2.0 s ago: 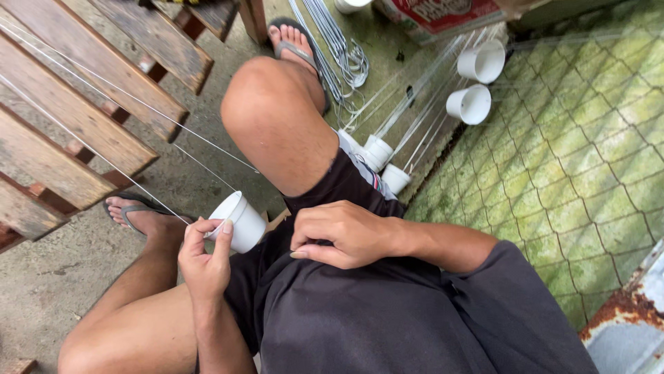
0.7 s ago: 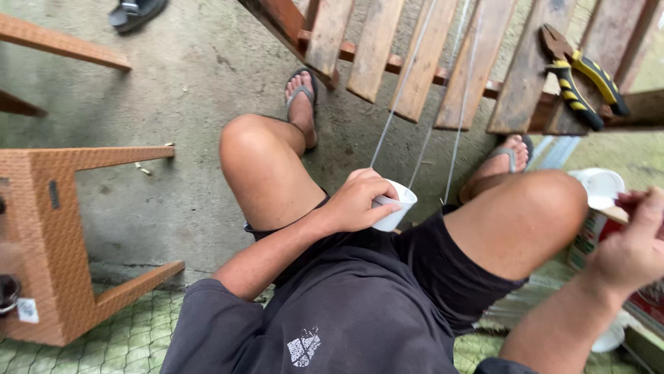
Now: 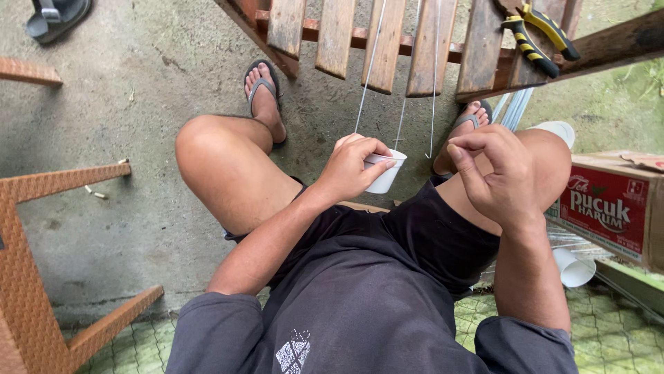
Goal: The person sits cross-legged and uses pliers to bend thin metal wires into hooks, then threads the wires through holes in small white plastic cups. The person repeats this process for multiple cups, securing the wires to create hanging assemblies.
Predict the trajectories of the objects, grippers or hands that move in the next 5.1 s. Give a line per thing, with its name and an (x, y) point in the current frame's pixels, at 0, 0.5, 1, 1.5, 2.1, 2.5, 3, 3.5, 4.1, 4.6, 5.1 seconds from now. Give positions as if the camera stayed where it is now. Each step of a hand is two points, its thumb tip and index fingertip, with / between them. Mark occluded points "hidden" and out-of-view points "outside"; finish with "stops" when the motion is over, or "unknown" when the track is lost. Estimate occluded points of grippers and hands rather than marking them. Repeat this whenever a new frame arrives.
small white plastic cup: (385, 172) (378, 178) (378, 176) (399, 154) (410, 112) (387, 103) (387, 100) (399, 96) (409, 106) (407, 107) (400, 107)
three-strand wire hanger: (407, 62) (411, 45) (429, 9) outside outside outside outside outside outside outside outside
three-strand wire hanger: hidden hidden hidden hidden hidden hidden (531, 114) (551, 112) (585, 119) (609, 154) outside
left hand: (392, 164)/(386, 156) (384, 165)/(380, 156) (379, 172)/(376, 163) (397, 149)/(394, 141) (404, 108)/(405, 98) (381, 98)/(382, 86) (379, 97)/(382, 86) (392, 92)/(393, 81) (407, 96)/(405, 89) (411, 98)/(408, 92) (407, 94)/(406, 91)
right hand: (454, 147)/(461, 144) (483, 184)/(489, 183) (586, 171)/(583, 171) (514, 142)/(516, 146) (518, 132)/(526, 131) (532, 113)/(546, 114) (527, 109)/(536, 115) (555, 102)/(553, 108) (576, 126)/(571, 126) (616, 155)/(611, 150) outside/(659, 174)

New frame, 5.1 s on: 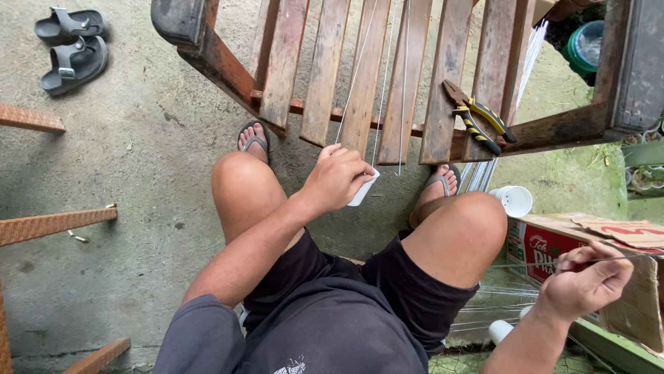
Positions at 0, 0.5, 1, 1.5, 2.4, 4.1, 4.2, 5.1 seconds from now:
small white plastic cup: (363, 188) (341, 179) (320, 175) (327, 177) (319, 157) (313, 190) (313, 193) (309, 171)
three-strand wire hanger: (384, 73) (361, 43) (354, 78) (370, 65) (348, 63) (333, 87) (337, 96) (333, 90)
three-strand wire hanger: (591, 261) (545, 239) (464, 225) (457, 208) (497, 229) hidden hidden (374, 165)
left hand: (369, 178)/(368, 176) (359, 163)/(362, 156) (333, 157)/(341, 148) (340, 162)/(350, 150) (318, 139)/(341, 130) (318, 176)/(339, 166) (317, 178)/(338, 168) (326, 153)/(345, 140)
right hand: (620, 264)/(583, 256) (506, 249)/(493, 246) (457, 234)/(456, 218) (458, 221)/(462, 206) (510, 183)/(511, 173) unknown

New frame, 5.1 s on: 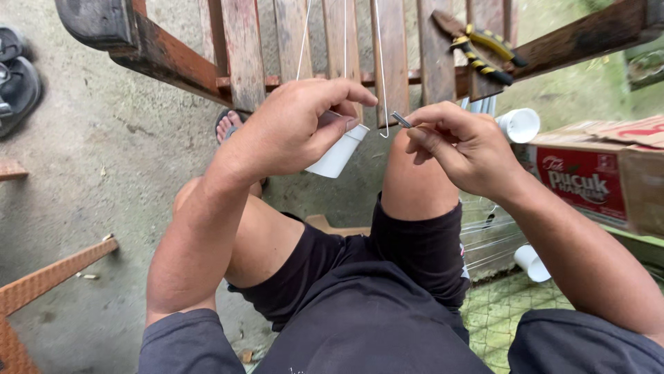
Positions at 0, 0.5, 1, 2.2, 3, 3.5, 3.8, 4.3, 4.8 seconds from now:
small white plastic cup: (338, 149) (366, 136) (401, 115) (379, 126) (384, 126) (397, 111) (394, 109) (381, 117) hidden
three-strand wire hanger: (345, 42) (362, 36) (411, 22) (380, 33) (385, 42) (399, 47) (394, 44) (372, 48) (357, 48)
three-strand wire hanger: (405, 122) (404, 131) (426, 138) (404, 130) (406, 129) (406, 132) (405, 127) (394, 136) (388, 134)
left hand: (352, 122)/(372, 101) (387, 100)/(399, 89) (416, 87)/(414, 81) (393, 91)/(376, 101) (397, 93)/(377, 104) (410, 97)/(396, 103) (407, 97)/(394, 103) (389, 97)/(380, 104) (374, 93)/(366, 100)
right hand: (419, 133)/(410, 125) (415, 137)/(409, 131) (436, 127)/(431, 118) (409, 125)/(410, 118) (407, 122)/(407, 112) (404, 123)/(409, 113) (404, 117)/(408, 108) (394, 115)/(395, 108) (391, 111)/(390, 100)

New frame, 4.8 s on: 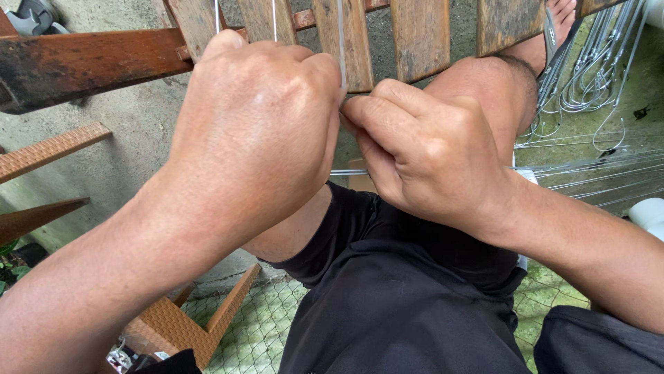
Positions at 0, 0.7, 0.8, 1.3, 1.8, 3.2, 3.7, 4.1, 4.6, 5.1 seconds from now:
small white plastic cup: hidden hidden hidden hidden (310, 166) (285, 196) (317, 180) (301, 180) (306, 188) (356, 217)
three-strand wire hanger: (275, 23) outside outside outside outside outside outside outside outside outside
three-strand wire hanger: (350, 172) (350, 167) (351, 171) (373, 175) (424, 173) hidden outside hidden hidden hidden
left hand: (324, 99)/(310, 116) (324, 100)/(319, 108) (327, 106)/(322, 113) (303, 119)/(298, 116) (302, 154)/(320, 139) (268, 186)/(277, 175) (297, 172)/(309, 161) (289, 173)/(298, 160) (305, 181)/(315, 169) (348, 209)/(365, 184)
right hand: (359, 125)/(350, 113) (353, 122)/(353, 112) (357, 128)/(353, 115) (369, 134)/(366, 126) (433, 226)/(435, 163) unknown

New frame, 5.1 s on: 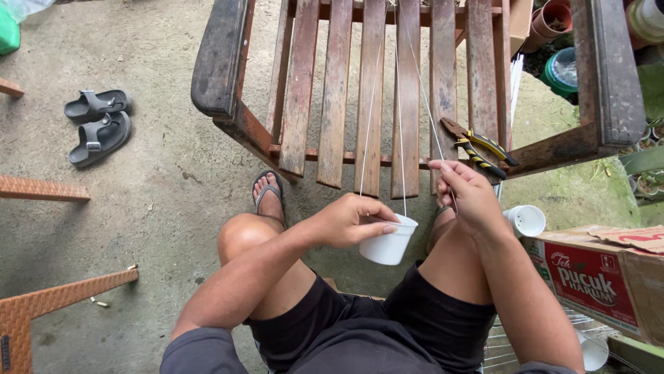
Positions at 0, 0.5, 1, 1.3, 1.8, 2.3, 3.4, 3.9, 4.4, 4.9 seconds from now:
small white plastic cup: (388, 240) (390, 252) (396, 258) (405, 252) (411, 252) (416, 249) (415, 238) (413, 236) (411, 243) (410, 245)
three-strand wire hanger: (399, 109) (402, 129) (410, 176) (417, 180) (417, 170) (419, 180) (414, 184) (412, 182) (405, 183) (411, 177)
left hand: (388, 230)/(395, 223) (392, 237)/(398, 233) (398, 241)/(404, 239) (404, 238)/(410, 237) (416, 236)/(418, 236) (418, 231)/(417, 230) (417, 226)/(427, 218) (416, 224)/(426, 216) (413, 230)/(421, 223) (410, 232)/(421, 227)
right hand: (445, 167)/(431, 166) (432, 196)/(422, 200) (424, 216)/(414, 214) (430, 228)/(422, 209) (432, 234)/(430, 220) (434, 228)/(439, 233) (435, 229)/(436, 231) (433, 229)/(435, 231) (423, 230)/(430, 231) (422, 234)/(431, 226)

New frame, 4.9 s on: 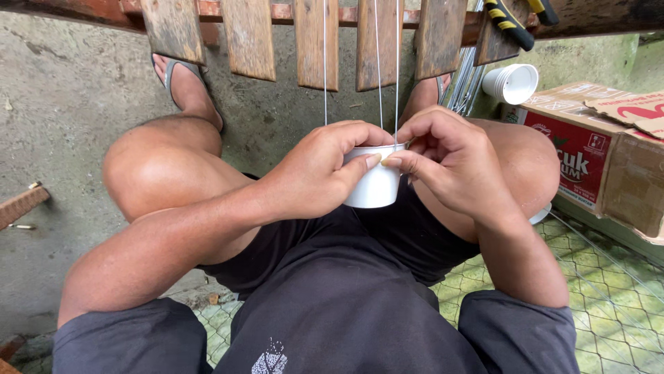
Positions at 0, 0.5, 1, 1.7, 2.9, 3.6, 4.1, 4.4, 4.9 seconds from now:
small white plastic cup: (373, 177) (358, 173) (345, 162) (338, 173) (306, 341) (357, 329) (389, 154) (399, 116) (394, 68)
three-strand wire hanger: (378, 60) (372, 21) outside outside (355, 132) (526, 145) outside outside outside
left hand: (373, 159)/(390, 148) (368, 147)/(360, 143) (326, 136)/(329, 131) (312, 147)/(318, 143) (298, 346)/(302, 336) (330, 339)/(327, 324) (323, 142)/(336, 114) (335, 203)/(327, 44) (406, 173)/outside
right hand: (390, 157)/(404, 142) (408, 112)/(403, 103) (387, 118)/(357, 117) (367, 168)/(351, 126) (337, 324)/(323, 283) (392, 367)/(351, 212) (363, 202)/(445, 60) (353, 151)/(491, 33) (447, 272)/(527, 81)

